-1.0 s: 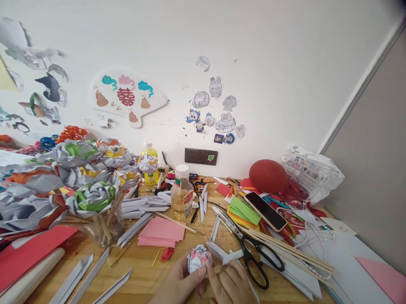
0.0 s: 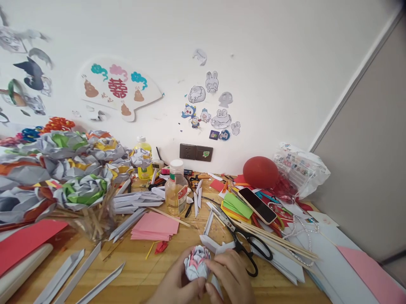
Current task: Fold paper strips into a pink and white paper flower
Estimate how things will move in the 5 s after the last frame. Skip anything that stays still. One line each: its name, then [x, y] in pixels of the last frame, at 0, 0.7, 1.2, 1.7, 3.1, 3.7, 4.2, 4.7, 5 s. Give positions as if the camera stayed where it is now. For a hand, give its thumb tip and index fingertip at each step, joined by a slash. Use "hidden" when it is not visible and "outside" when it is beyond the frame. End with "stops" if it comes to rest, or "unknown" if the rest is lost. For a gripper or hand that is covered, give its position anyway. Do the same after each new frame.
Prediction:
pink and white paper flower: [197, 263] [200, 273] [200, 272] [199, 268] [195, 269] [198, 276] [197, 274] [192, 262] [192, 259]
left hand: [205, 280]/[206, 256] [208, 295]/[207, 272] [208, 291]/[208, 270] [205, 288]/[204, 264] [201, 296]/[202, 263] outside/[204, 274] outside/[205, 274] [204, 285]/[202, 258] [205, 275]/[203, 253]
right hand: [212, 282]/[207, 266] [217, 281]/[211, 284] [211, 278]/[213, 283] [216, 282]/[209, 286] [218, 277]/[209, 270] [222, 279]/[217, 287] unknown

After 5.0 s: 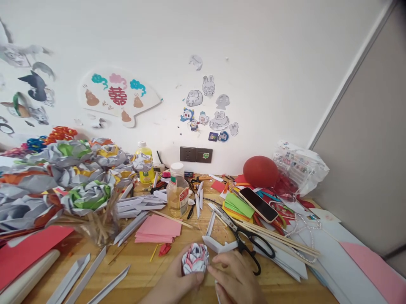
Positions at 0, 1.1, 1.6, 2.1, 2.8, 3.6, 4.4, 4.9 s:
pink and white paper flower: [195, 259] [194, 258] [200, 269] [200, 268] [201, 274] [203, 278] [201, 277] [203, 282]
left hand: [208, 274]/[205, 253] [207, 272]/[205, 252] [207, 295]/[208, 269] [210, 289]/[207, 266] [209, 301]/[211, 260] outside/[213, 266] outside/[210, 263] [202, 303]/[212, 265]
right hand: [222, 279]/[209, 266] [213, 285]/[204, 259] [222, 276]/[215, 277] [221, 275]/[212, 274] [224, 276]/[211, 258] [225, 288]/[210, 263] [220, 291]/[210, 264] [223, 281]/[214, 270]

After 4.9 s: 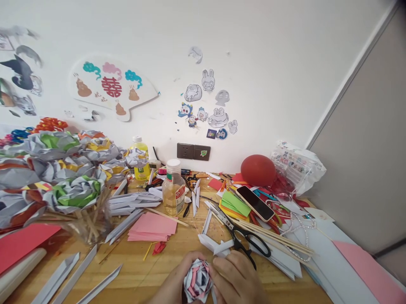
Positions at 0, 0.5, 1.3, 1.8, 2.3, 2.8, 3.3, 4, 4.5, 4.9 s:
pink and white paper flower: [198, 281] [200, 289] [201, 292] [200, 291] [202, 296] [200, 297] [201, 298] stops
left hand: [197, 302]/[208, 264] outside/[211, 276] outside/[214, 282] outside/[215, 277] outside/[216, 283] outside/[217, 283] outside/[220, 278] outside/[218, 290] outside/[218, 289] outside/[218, 285]
right hand: [219, 281]/[210, 270] [214, 277]/[211, 277] [209, 275]/[213, 278] [212, 284]/[214, 274] [213, 285]/[213, 275] [215, 294]/[202, 287] [217, 296]/[204, 287] [216, 291]/[201, 287] [216, 300]/[202, 291] [216, 294]/[202, 285]

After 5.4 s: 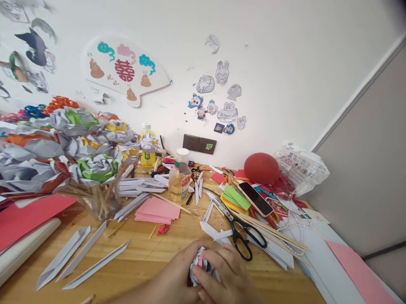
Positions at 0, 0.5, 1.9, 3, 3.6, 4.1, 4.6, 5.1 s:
pink and white paper flower: [202, 267] [202, 267] [201, 269] [198, 257] [196, 250] [196, 249] [197, 251] [198, 255]
left hand: [199, 290]/[213, 260] [201, 291]/[214, 259] [199, 289]/[215, 261] [203, 277]/[209, 252] [205, 268]/[207, 244] [202, 266]/[206, 241] [203, 270]/[207, 240] [199, 274]/[209, 246]
right hand: [202, 290]/[195, 269] [200, 287]/[195, 270] [213, 281]/[202, 274] [214, 287]/[201, 271] [215, 279]/[205, 263] [214, 276]/[205, 265] [219, 270]/[208, 252] [216, 275]/[207, 255]

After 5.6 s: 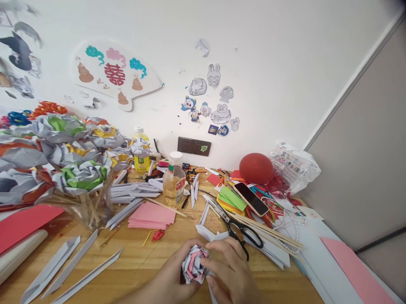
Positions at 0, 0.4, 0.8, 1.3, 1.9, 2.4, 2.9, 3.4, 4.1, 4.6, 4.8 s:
pink and white paper flower: [195, 264] [195, 265] [195, 267] [191, 249] [180, 232] [183, 233] [171, 227] [172, 227] [183, 240] [186, 243] [185, 243]
long wooden stick: hidden hidden hidden hidden hidden hidden hidden [277, 235] [240, 260] [240, 264] [237, 265]
left hand: [193, 285]/[206, 252] [195, 284]/[205, 252] [194, 286]/[206, 255] [199, 267]/[199, 236] [181, 243]/[184, 206] [180, 250]/[188, 217] [171, 219]/[180, 219] [168, 218]/[178, 217] [180, 235]/[188, 227] [190, 246]/[189, 233] [191, 251]/[186, 232]
right hand: [213, 274]/[204, 262] [212, 280]/[202, 272] [209, 279]/[198, 271] [222, 247]/[215, 233] [223, 238]/[216, 231] [247, 226]/[240, 220] [258, 225]/[249, 222] [250, 220]/[243, 216] [219, 252]/[208, 244] [215, 253]/[206, 249] [216, 255]/[206, 256]

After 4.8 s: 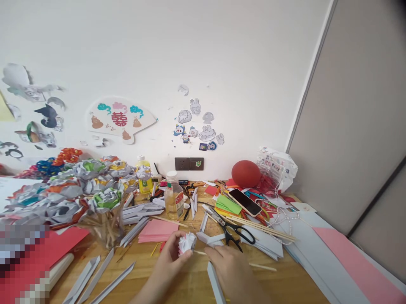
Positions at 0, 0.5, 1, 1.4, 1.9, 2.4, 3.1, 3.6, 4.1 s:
pink and white paper flower: [187, 246] [184, 248] [177, 240] [159, 224] [184, 238] stops
long wooden stick: [233, 261] [228, 261] [222, 248] [236, 227] hidden hidden hidden hidden hidden
long wooden stick: hidden hidden hidden hidden hidden [254, 222] [226, 241] [229, 246] [229, 250]
left hand: [190, 250]/[187, 238] [183, 269]/[187, 228] [181, 249]/[182, 231] [164, 222]/[164, 221] [186, 237]/[187, 231] [186, 236]/[189, 233] [178, 233]/[183, 233] [180, 234]/[187, 233] [183, 241]/[185, 231]
right hand: [215, 255]/[206, 257] [210, 257]/[200, 258] [212, 246]/[212, 252] [235, 224]/[229, 220] [256, 226]/[251, 222] [251, 218]/[249, 223] [224, 239]/[220, 243] [224, 242]/[224, 252] [221, 242]/[220, 254]

